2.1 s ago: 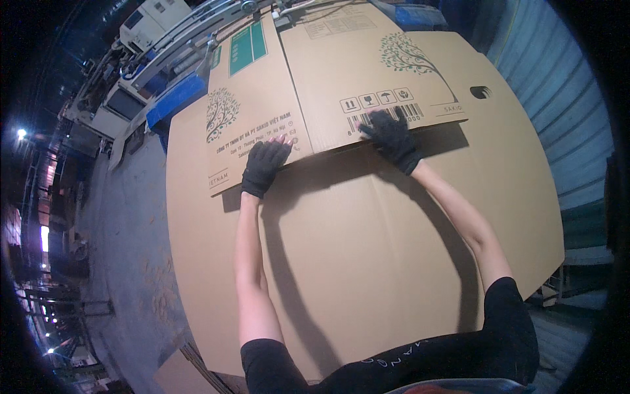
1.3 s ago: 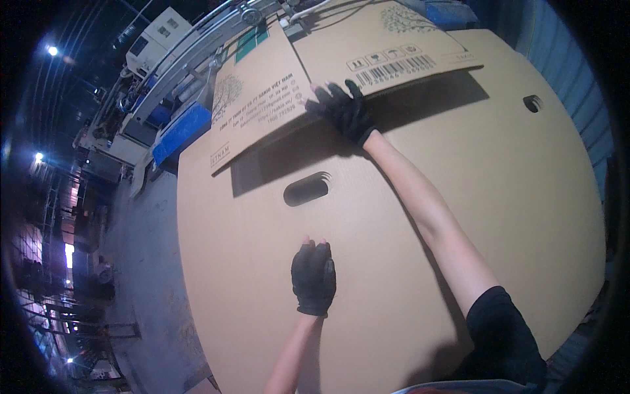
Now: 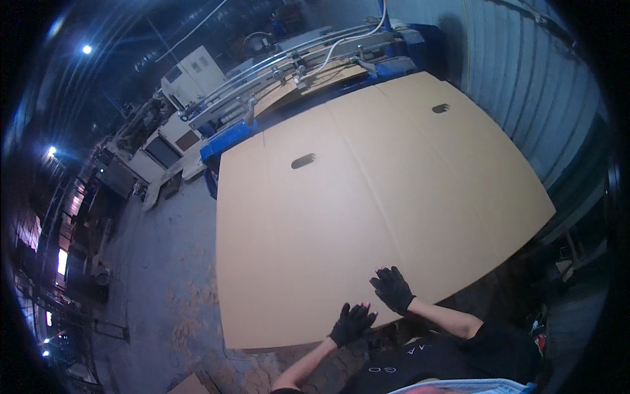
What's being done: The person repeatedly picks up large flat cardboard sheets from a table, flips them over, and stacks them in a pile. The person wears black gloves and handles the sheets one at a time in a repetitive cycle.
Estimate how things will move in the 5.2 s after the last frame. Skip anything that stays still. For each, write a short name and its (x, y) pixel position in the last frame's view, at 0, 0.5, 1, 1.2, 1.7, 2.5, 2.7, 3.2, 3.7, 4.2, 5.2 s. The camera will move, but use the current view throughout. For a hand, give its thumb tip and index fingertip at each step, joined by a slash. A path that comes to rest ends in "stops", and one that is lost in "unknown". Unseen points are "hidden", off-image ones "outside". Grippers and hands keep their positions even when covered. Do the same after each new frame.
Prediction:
printed cardboard box sheet: (369, 192) (369, 192) (372, 200) (372, 201) (379, 210) (365, 200) (361, 195) (365, 194) (378, 233) (365, 234) (363, 217)
left hand: (366, 327)/(373, 315) (384, 316)/(395, 301) (385, 328)/(403, 323) (382, 320)/(400, 307) (363, 348)/(380, 340) (340, 242)/(351, 247) (329, 187)/(338, 193) (337, 172)/(344, 170) (367, 258)/(374, 253) (235, 362)/(239, 359) (368, 322)/(379, 308)
right hand: (378, 292)/(374, 280) (429, 333)/(426, 321) (428, 327)/(423, 319) (447, 308)/(437, 306) (569, 216)/(566, 208) (440, 297)/(434, 281) (462, 248)/(463, 231) (464, 229)/(468, 222) (446, 255)/(449, 241) (429, 313)/(414, 311) (414, 309)/(402, 304)

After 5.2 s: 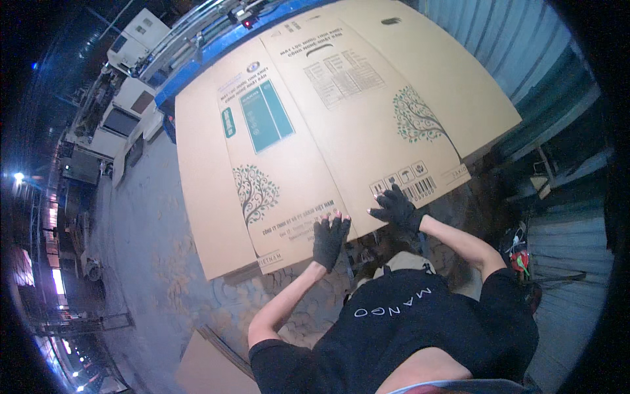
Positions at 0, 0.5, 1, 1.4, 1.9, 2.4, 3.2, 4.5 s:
printed cardboard box sheet: (317, 128) (327, 148) (345, 144) (335, 154) (336, 159) (339, 177) (351, 220) (367, 238)
left hand: (339, 234)/(347, 218) (326, 236)/(337, 219) (318, 232)/(326, 217) (327, 238)/(335, 226) (332, 233)/(339, 222) (328, 232)/(337, 221) (324, 240)/(318, 234) (349, 328)/(351, 325)
right hand: (382, 217)/(370, 212) (394, 207)/(381, 203) (413, 197)/(402, 193) (410, 203)/(400, 199) (410, 198)/(400, 195) (408, 198)/(396, 196) (355, 232)/(345, 230) (349, 303)/(350, 293)

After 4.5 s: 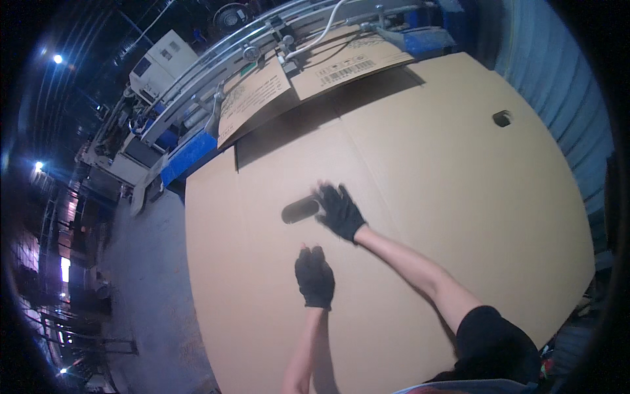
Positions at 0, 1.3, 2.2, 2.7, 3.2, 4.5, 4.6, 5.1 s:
printed cardboard box sheet: (384, 207) (384, 207) (454, 361) (449, 390) (429, 382) (430, 303) (423, 317) (428, 381)
left hand: (318, 260)/(318, 248) outside outside outside outside (374, 286)/(394, 258) (376, 308)/(392, 284) outside
right hand: (317, 216)/(312, 188) outside outside unknown

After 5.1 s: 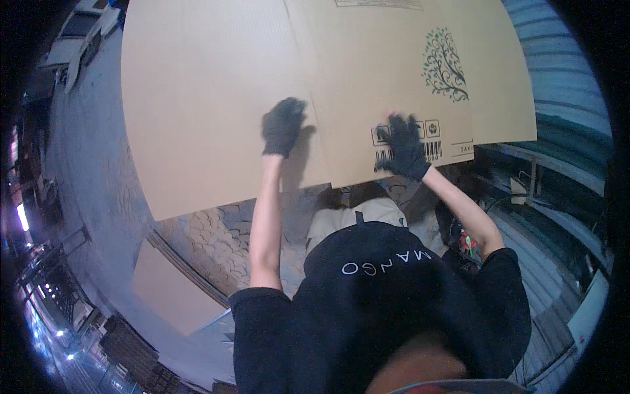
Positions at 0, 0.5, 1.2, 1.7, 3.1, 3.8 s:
printed cardboard box sheet: (320, 64) (298, 48) (308, 13) (310, 24) (307, 24) (308, 4)
left hand: (295, 111)/(293, 106) (166, 214)/(171, 203) (305, 132)/(298, 113) (310, 130)/(303, 111) (273, 172)/(288, 155) (259, 163)/(272, 150)
right hand: (385, 149)/(384, 124) (380, 157)/(368, 146) (369, 167)/(361, 150) (370, 168)/(360, 149) (364, 157)/(351, 141) (365, 142)/(347, 136)

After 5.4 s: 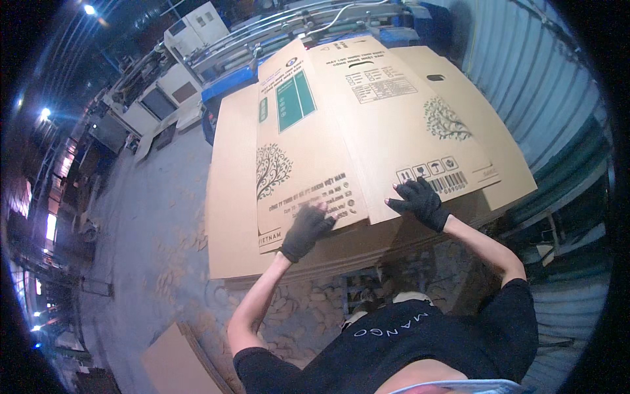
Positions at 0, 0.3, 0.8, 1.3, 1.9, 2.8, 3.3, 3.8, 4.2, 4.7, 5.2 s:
printed cardboard box sheet: (354, 123) (353, 101) (358, 100) (362, 102) (374, 126) (386, 207) (372, 215) (373, 253) stops
left hand: (318, 225)/(333, 214) (319, 216)/(338, 207) (317, 215)/(333, 206) (325, 203)/(339, 194) (329, 200)/(336, 186) (319, 220)/(317, 203) (326, 274)/(323, 262) (324, 303)/(322, 292) (329, 345)/(321, 336) outside outside
right hand: (403, 208)/(390, 203) (399, 198)/(384, 195) (399, 193)/(384, 192) (400, 188)/(386, 186) (395, 180)/(385, 176) (378, 184)/(367, 173) (363, 185)/(358, 175) (355, 246)/(358, 227) (361, 345)/(361, 335) (365, 389)/(366, 381) (365, 383)/(364, 377)

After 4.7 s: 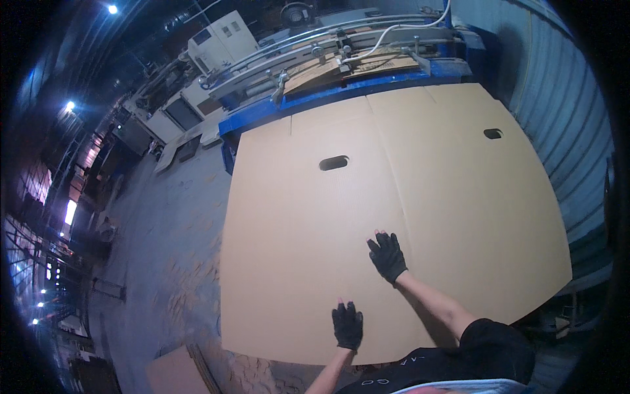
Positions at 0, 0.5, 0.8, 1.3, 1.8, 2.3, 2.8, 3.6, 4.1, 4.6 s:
left hand: (360, 312)/(351, 300) (383, 363)/(383, 351) outside/(344, 384) outside outside/(264, 393) (230, 378)/(233, 374) (208, 332)/(212, 330) (212, 261)/(215, 263) (211, 258)/(215, 260) (206, 263)/(210, 265)
right hand: (372, 253)/(371, 239) (370, 246)/(369, 236) (299, 332)/(292, 325) outside outside (190, 361)/(192, 360) (196, 294)/(196, 287) (249, 179)/(254, 174) (242, 193)/(247, 189) (216, 277)/(220, 276)

